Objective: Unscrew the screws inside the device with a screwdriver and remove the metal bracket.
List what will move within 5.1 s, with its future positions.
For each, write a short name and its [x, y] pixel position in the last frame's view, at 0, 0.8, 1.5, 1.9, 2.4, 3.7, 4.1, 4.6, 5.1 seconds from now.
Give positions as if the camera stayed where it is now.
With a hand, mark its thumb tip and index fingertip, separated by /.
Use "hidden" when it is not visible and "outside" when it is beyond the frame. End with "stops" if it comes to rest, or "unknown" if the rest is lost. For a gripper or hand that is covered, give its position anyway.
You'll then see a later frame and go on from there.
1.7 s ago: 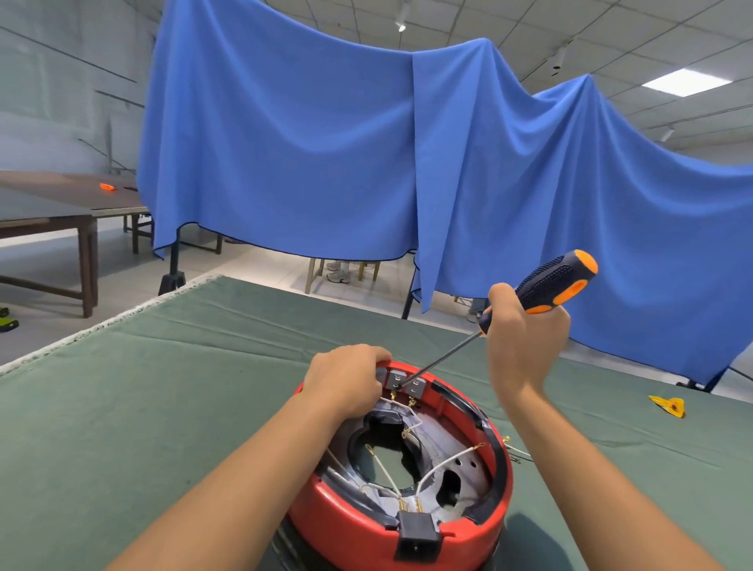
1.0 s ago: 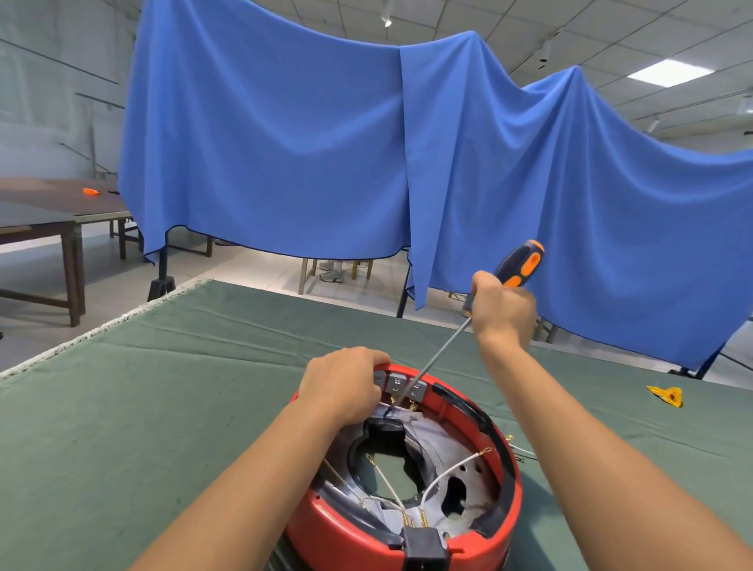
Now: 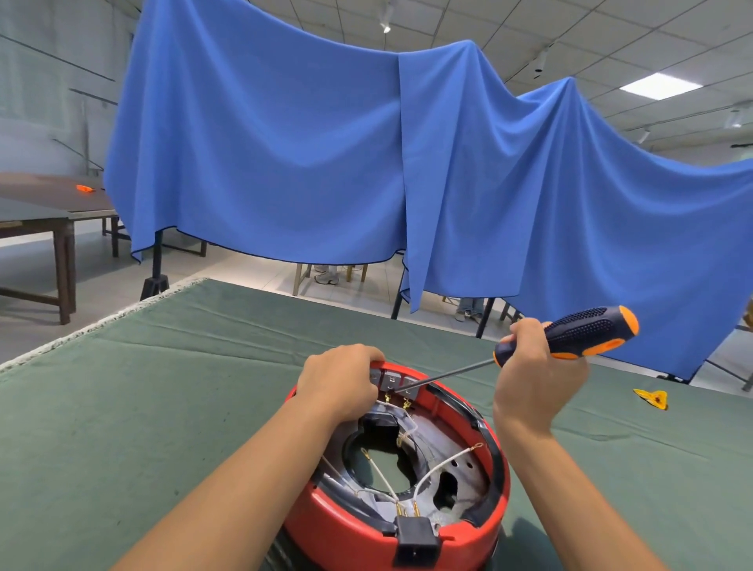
black and orange screwdriver: [555, 337] [535, 300] [560, 336] [555, 366] [572, 376] [528, 283] [538, 298] [536, 297] [501, 283]
right hand: [518, 324]/[515, 338] [505, 304]/[502, 314] [518, 323]/[517, 338] [520, 340]/[514, 355] [540, 350]/[534, 366] [501, 287]/[499, 302] [514, 297]/[498, 312] [506, 297]/[495, 311] [479, 291]/[476, 300]

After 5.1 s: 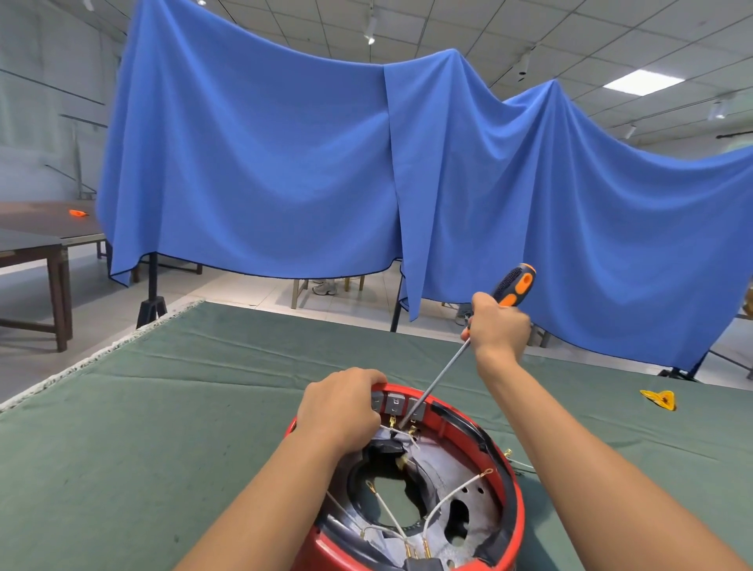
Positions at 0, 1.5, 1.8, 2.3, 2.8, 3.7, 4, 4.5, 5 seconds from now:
black and orange screwdriver: [500, 295] [534, 309] [521, 311] [581, 335] [597, 371] [606, 386] [606, 389] [594, 382] [576, 379]
round red and black appliance base: [405, 493] [401, 499] [400, 503] [397, 513] [386, 511] [396, 508] stops
left hand: [367, 401]/[390, 365] [363, 401]/[390, 368] [362, 402]/[391, 369] [368, 410]/[389, 389] [380, 401]/[400, 383] [383, 399]/[404, 380] [378, 387]/[392, 380] stops
right hand: [478, 304]/[475, 313] [509, 312]/[504, 320] [492, 316]/[489, 326] [539, 328]/[525, 348] [553, 355]/[537, 376] [562, 365]/[547, 386] [562, 367]/[542, 386] [551, 359]/[524, 371] [531, 361]/[523, 379]

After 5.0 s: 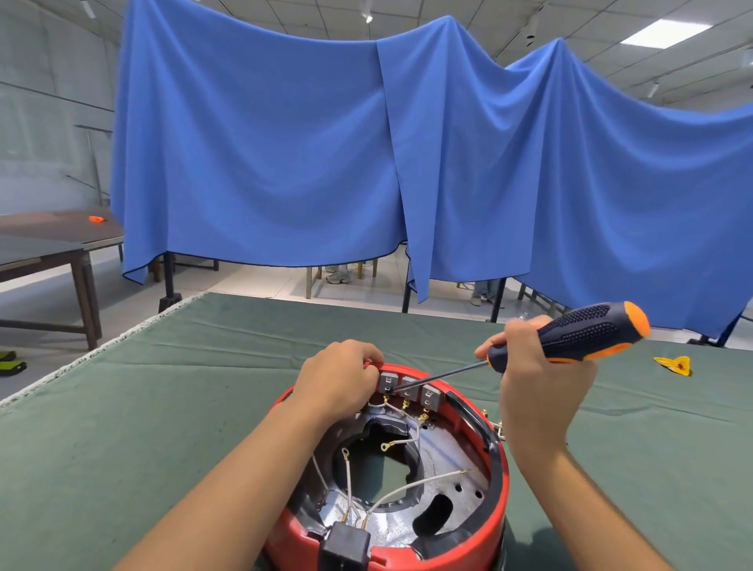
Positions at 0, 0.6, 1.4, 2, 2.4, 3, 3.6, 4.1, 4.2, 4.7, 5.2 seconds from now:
black and orange screwdriver: [553, 339] [553, 305] [529, 286] [521, 262] [529, 295] [514, 256] [523, 280] [548, 295] [546, 293] [538, 286] [553, 293]
right hand: [507, 324]/[500, 342] [519, 298]/[507, 315] [492, 285]/[494, 310] [489, 269]/[492, 287] [489, 290]/[491, 310] [485, 266]/[496, 283] [487, 280]/[493, 304] [511, 291]/[503, 307] [511, 290]/[504, 303] [504, 289]/[510, 306] [519, 283]/[513, 307]

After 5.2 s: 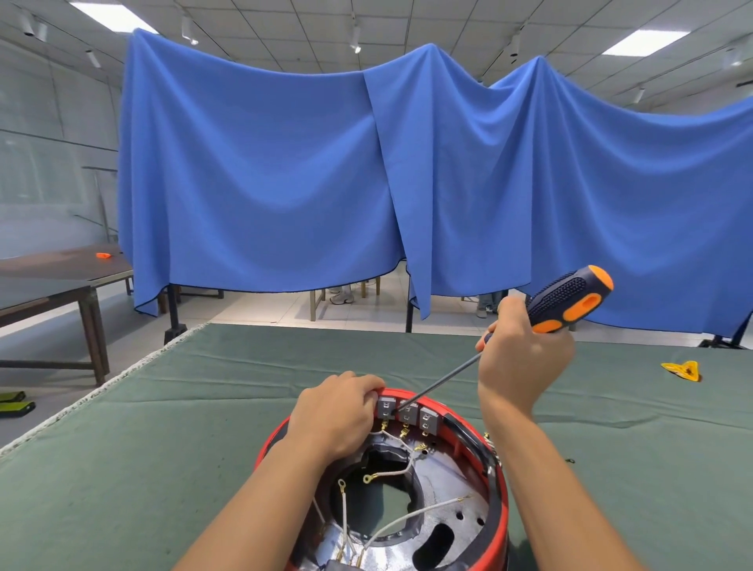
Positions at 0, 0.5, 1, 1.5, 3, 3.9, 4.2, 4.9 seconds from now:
black and orange screwdriver: [541, 310] [536, 317] [531, 313] [555, 309] [494, 326] [553, 348] [533, 340] [532, 303]
left hand: [373, 384]/[386, 378] [373, 383]/[387, 378] [374, 383]/[386, 378] [362, 380]/[372, 375] [384, 390]/[382, 378] [376, 392]/[392, 368] stops
right hand: [507, 302]/[504, 325] [501, 312]/[496, 332] [497, 319]/[497, 332] [515, 301]/[512, 323] [467, 328]/[471, 351] [518, 341]/[496, 354] [495, 337]/[481, 352] [505, 303]/[491, 325]

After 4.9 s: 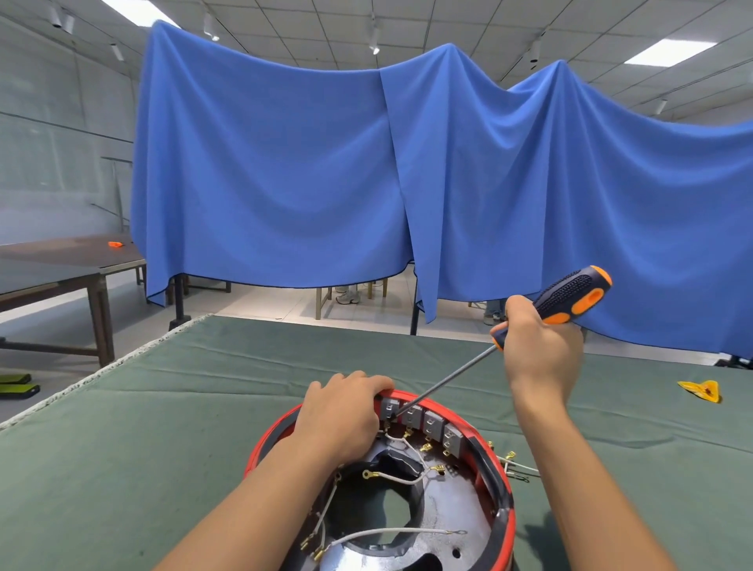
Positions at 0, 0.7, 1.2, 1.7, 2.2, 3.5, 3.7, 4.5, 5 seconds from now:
black and orange screwdriver: [545, 308] [519, 309] [530, 302] [542, 300] [546, 301] [578, 306] [581, 300] [569, 305] [568, 325]
round red and black appliance base: [381, 499] [381, 500] [384, 502] [387, 501] [382, 500] [366, 523] [357, 531] [421, 548] [420, 527]
left hand: [370, 398]/[394, 373] [372, 402]/[395, 368] [377, 409]/[396, 369] [374, 408]/[396, 369] [362, 398]/[393, 364] [307, 413]/[336, 391] [333, 414]/[376, 400] [354, 426]/[366, 420] [346, 400]/[360, 410]
right hand: [515, 307]/[500, 331] [485, 306]/[483, 332] [481, 298]/[473, 330] [501, 303]/[494, 325] [503, 299]/[499, 321] [524, 304]/[505, 331] [525, 299]/[508, 329] [510, 300]/[487, 336] [507, 307]/[500, 340]

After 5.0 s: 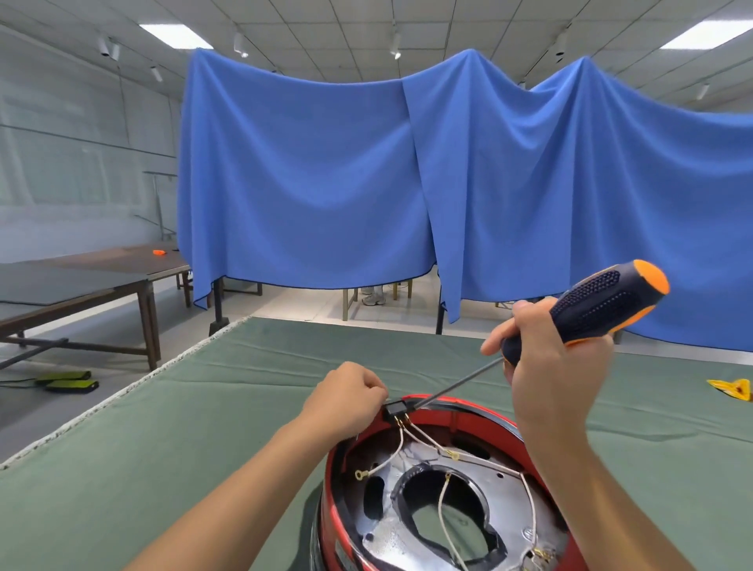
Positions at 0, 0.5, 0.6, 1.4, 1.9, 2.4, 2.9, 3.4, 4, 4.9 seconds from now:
black and orange screwdriver: [566, 320] [529, 340] [527, 341] [489, 382] [462, 362] [474, 361] [481, 358] [475, 367] [486, 360] [540, 321]
round red and black appliance base: [445, 499] [444, 502] [445, 503] [455, 517] [457, 528] [458, 530] [458, 531] [459, 529] [460, 530] [455, 513]
left hand: [378, 389]/[391, 398] [378, 401]/[399, 393] [379, 401]/[400, 395] [371, 406]/[390, 394] [369, 407]/[387, 390] [368, 407]/[388, 391] [369, 407]/[387, 390] [372, 408]/[389, 394] [372, 405]/[389, 394] [360, 412]/[370, 415]
right hand: [515, 305]/[508, 333] [481, 325]/[459, 349] [480, 326]/[462, 357] [439, 359]/[439, 380] [421, 343]/[429, 379] [429, 344]/[431, 377] [433, 340]/[434, 368] [430, 350]/[435, 382] [441, 344]/[439, 370] [479, 302]/[495, 350]

